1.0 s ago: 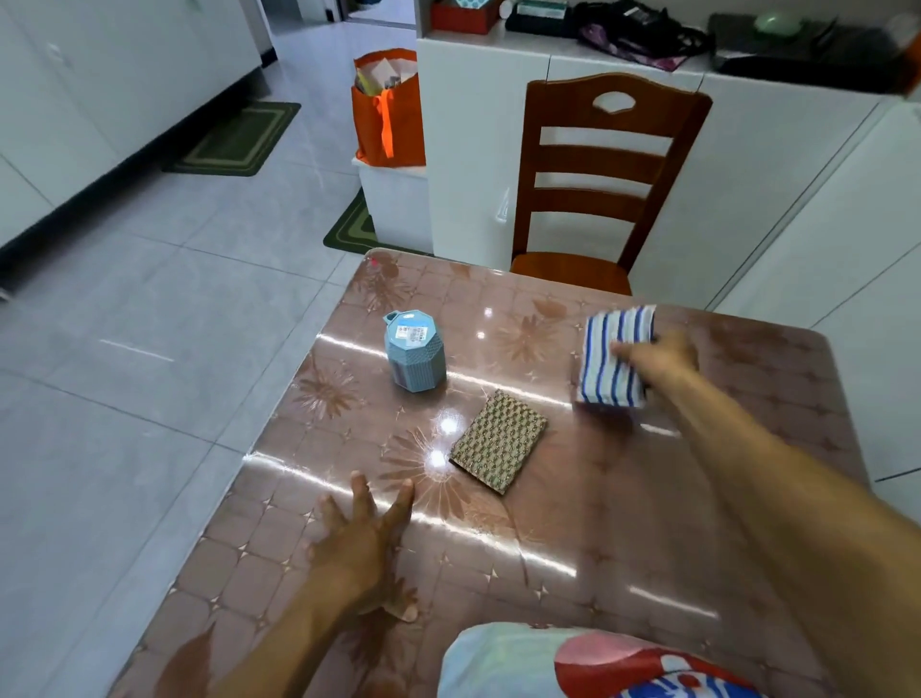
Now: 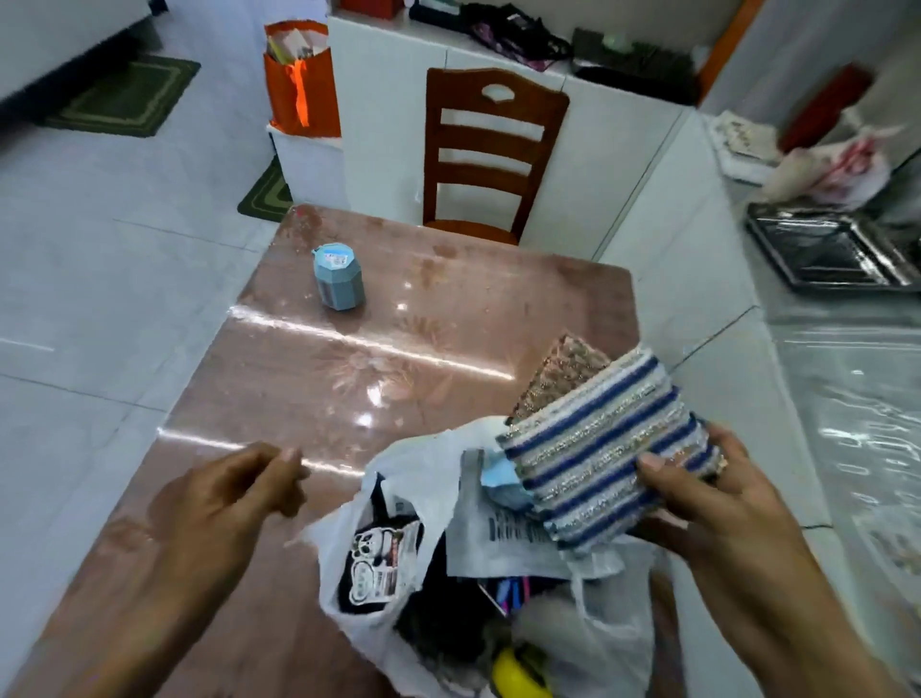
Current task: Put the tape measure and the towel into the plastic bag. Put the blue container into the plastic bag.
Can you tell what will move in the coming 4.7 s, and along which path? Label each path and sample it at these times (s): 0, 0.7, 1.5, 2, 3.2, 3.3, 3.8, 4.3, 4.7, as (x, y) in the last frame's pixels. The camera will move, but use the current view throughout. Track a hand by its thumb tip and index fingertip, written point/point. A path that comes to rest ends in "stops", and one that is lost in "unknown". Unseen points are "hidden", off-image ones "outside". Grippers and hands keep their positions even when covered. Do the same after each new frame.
blue and white striped cloth: (607, 449) outside outside outside (431, 592) (437, 610) (416, 621) (416, 643) hidden
brown woven scouring pad: (558, 377) (500, 628) (530, 690) (530, 690) (441, 560) (443, 572) (420, 561) (442, 593) (454, 602)
white plastic bag: (482, 568) (569, 607) (539, 619) (516, 614) (475, 565) (478, 573) (491, 573) (474, 583) (458, 520)
left hand: (340, 479)/(325, 491) (454, 490)/(472, 488) (425, 504)/(445, 493) (394, 485)/(417, 484) (342, 431)/(364, 439) (347, 435)/(368, 445) (356, 443)/(383, 456) (337, 434)/(365, 475) (335, 368)/(333, 355)
right hand: (629, 469)/(638, 413) outside/(534, 611) (643, 622)/(675, 573) (579, 654)/(579, 570) (471, 618)/(491, 604) (468, 625)/(499, 612) (442, 650)/(450, 627) (439, 653)/(474, 615) (422, 330)/(429, 320)

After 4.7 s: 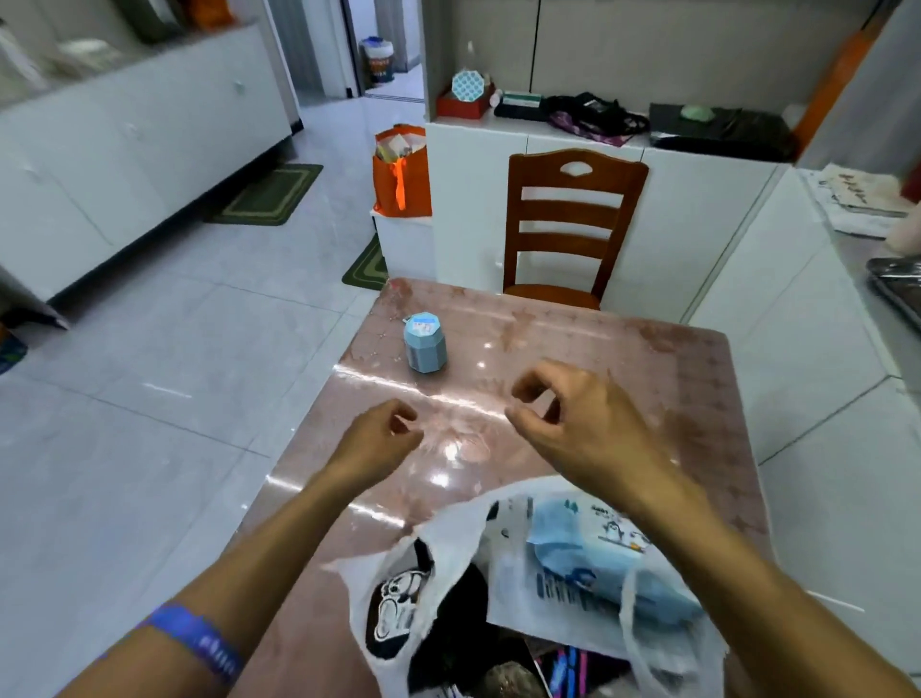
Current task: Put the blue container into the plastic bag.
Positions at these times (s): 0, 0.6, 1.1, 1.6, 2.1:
light blue faceted container: (424, 343) (424, 343) (416, 375) (602, 525) (583, 642)
white plastic bag: (525, 597) (525, 597) (525, 597) (525, 597) outside
left hand: (419, 432)/(418, 420) (382, 500)/(395, 428) (383, 506)/(391, 428) (367, 559)/(364, 548) (467, 591)/(487, 606)
right hand: (502, 404)/(509, 394) (427, 352)/(420, 296) (408, 383)/(418, 344) (606, 538)/(621, 488) (600, 677)/(620, 617)

